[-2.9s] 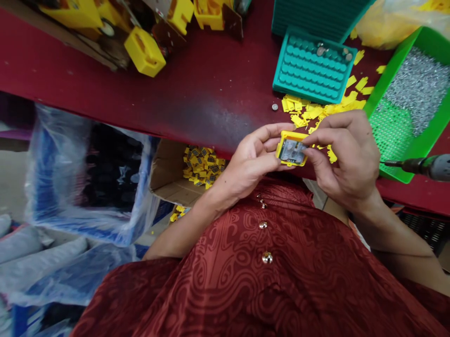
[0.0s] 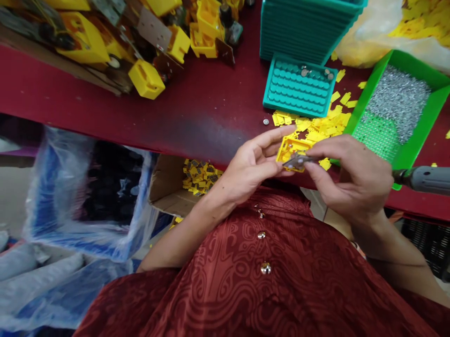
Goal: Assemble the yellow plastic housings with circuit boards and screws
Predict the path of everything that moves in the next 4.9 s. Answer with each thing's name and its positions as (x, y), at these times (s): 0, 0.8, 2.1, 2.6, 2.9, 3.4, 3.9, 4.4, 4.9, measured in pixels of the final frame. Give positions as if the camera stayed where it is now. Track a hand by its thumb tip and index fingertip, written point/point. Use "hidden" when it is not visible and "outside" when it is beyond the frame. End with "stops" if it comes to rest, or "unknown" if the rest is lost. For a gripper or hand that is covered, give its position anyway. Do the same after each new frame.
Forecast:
yellow plastic housing: (294, 154) (294, 148) (286, 150) (289, 145) (311, 153) (328, 159) (340, 162) (341, 162) (345, 162)
small grey circuit board: (296, 162) (298, 151) (286, 151) (289, 146) (311, 154) (328, 160) (339, 162) (340, 162) (345, 163)
grey electric screwdriver: (426, 179) (426, 179) (426, 179) (426, 179) outside outside outside outside outside
left hand: (298, 164)/(298, 130) (306, 161)/(299, 127) (299, 148)/(288, 130) (298, 144)/(292, 126) (327, 155)/(315, 135) (351, 162)/(330, 147) (360, 165)/(339, 152) (360, 163)/(339, 151) (365, 166)/(343, 151)
right hand: (306, 160)/(301, 164) (306, 152)/(300, 151) (301, 148)/(292, 148) (333, 180)/(336, 162) unknown

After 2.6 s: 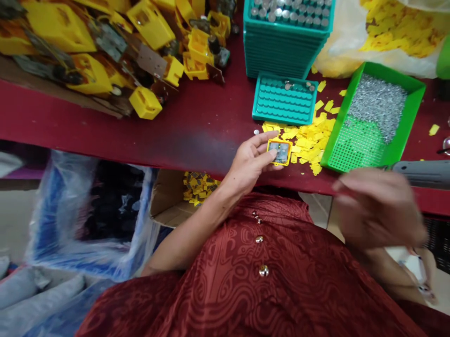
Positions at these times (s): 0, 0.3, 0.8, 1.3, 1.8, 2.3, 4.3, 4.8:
yellow plastic housing: (279, 152) (299, 158) (315, 163) (327, 165) (328, 165) (332, 165) (313, 175) (277, 159)
small grey circuit board: (279, 153) (299, 159) (315, 164) (326, 166) (327, 165) (331, 166) (314, 176) (271, 156)
grey electric screwdriver: (422, 173) outside outside outside outside outside hidden hidden
left hand: (286, 151)/(281, 134) (313, 160)/(303, 141) (335, 165)/(317, 152) (344, 167)/(327, 156) (345, 165)/(327, 154) (349, 167)/(330, 154) (317, 175)/(320, 162) (300, 166)/(293, 147)

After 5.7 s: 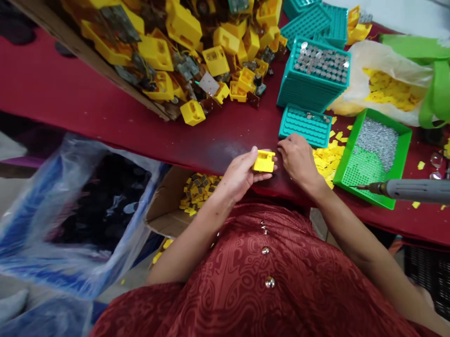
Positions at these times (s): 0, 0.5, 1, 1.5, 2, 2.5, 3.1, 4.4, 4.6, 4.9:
yellow plastic housing: (264, 161) (259, 154) (265, 152) (269, 153) (273, 155) (275, 157) (278, 164) stops
silver button cell: hidden hidden hidden hidden (300, 133) (277, 151) (280, 160) (279, 160) stops
left hand: (264, 142)/(272, 153) (254, 139)/(267, 143) (260, 140)/(273, 143) (262, 138)/(275, 143) (267, 146)/(276, 145) (271, 148)/(279, 147) (277, 149)/(286, 160) (280, 152)/(291, 163) (277, 152)/(289, 156) (273, 152)/(285, 155)
right hand: (282, 147)/(276, 151) (294, 125)/(286, 133) (315, 118)/(308, 122) (319, 122)/(314, 126) (300, 133)/(295, 135) (277, 149)/(274, 152) (289, 151)/(282, 154) (280, 157)/(279, 159) (293, 140)/(288, 146) (284, 148)/(278, 151)

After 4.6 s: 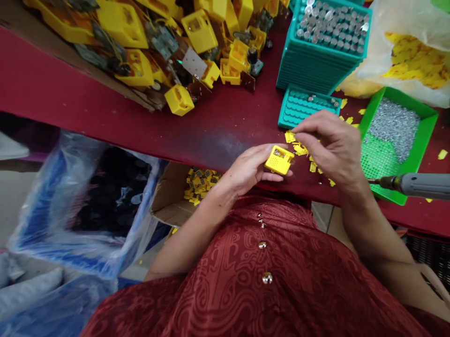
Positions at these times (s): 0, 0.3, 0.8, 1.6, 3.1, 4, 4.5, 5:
yellow plastic housing: (279, 160) (276, 160) (277, 172) (270, 151) (275, 150) (277, 151) (278, 152) (281, 154)
silver button cell: hidden hidden hidden (315, 100) (280, 146) (279, 147) stops
left hand: (276, 144)/(290, 148) (273, 145)/(285, 147) (285, 155)/(287, 166) (272, 142)/(274, 141) (281, 150)/(277, 138) (281, 157)/(279, 138) (286, 152)/(283, 140) (286, 150)/(285, 143)
right hand: (294, 131)/(289, 137) (284, 141)/(277, 144) (278, 162)/(278, 166) (310, 98)/(312, 102) (281, 146)/(278, 144) (281, 151)/(286, 142) (296, 144)/(303, 140) (297, 155)/(287, 154)

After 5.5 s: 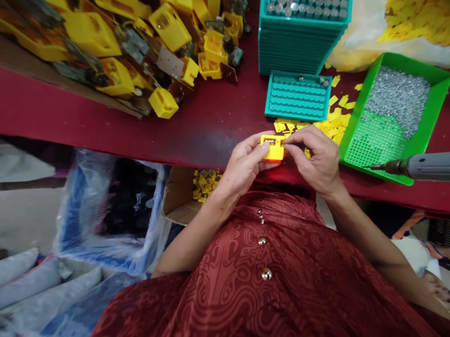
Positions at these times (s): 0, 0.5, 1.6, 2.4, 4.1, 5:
yellow plastic housing: (272, 148) (272, 152) (258, 146) (260, 149) (271, 152) (298, 151)
grey electric screwdriver: (424, 167) (424, 167) (424, 167) (424, 167) (424, 167) outside
silver button cell: (272, 142) (271, 147) (257, 141) (259, 145) hidden hidden
small yellow battery cover: hidden hidden hidden (283, 139) (271, 146) (297, 147)
left hand: (273, 142)/(276, 135) (278, 148)/(278, 140) (262, 142)/(260, 134) (264, 148)/(260, 136) (281, 154)/(273, 140) (314, 158)/(295, 140)
right hand: (285, 144)/(280, 147) (284, 142)/(285, 147) (283, 135)/(281, 139) (294, 136)/(280, 137) (273, 150)/(273, 144) (426, 140)/(438, 127)

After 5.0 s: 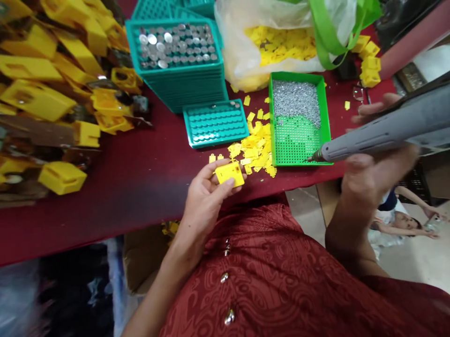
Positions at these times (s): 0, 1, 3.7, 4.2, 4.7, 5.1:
yellow plastic housing: (229, 174) (235, 172) (244, 180) hidden hidden hidden
grey electric screwdriver: (394, 126) (381, 79) hidden (305, 169) stops
small yellow battery cover: (226, 171) (232, 168) (241, 176) hidden hidden hidden
left hand: (241, 177)/(226, 163) (248, 170)/(231, 160) (245, 180)/(248, 174) (185, 240)/(184, 238) (4, 248)/(15, 238) (94, 165)/(51, 149)
right hand: (302, 140)/(312, 124) (339, 88)/(333, 88) unknown

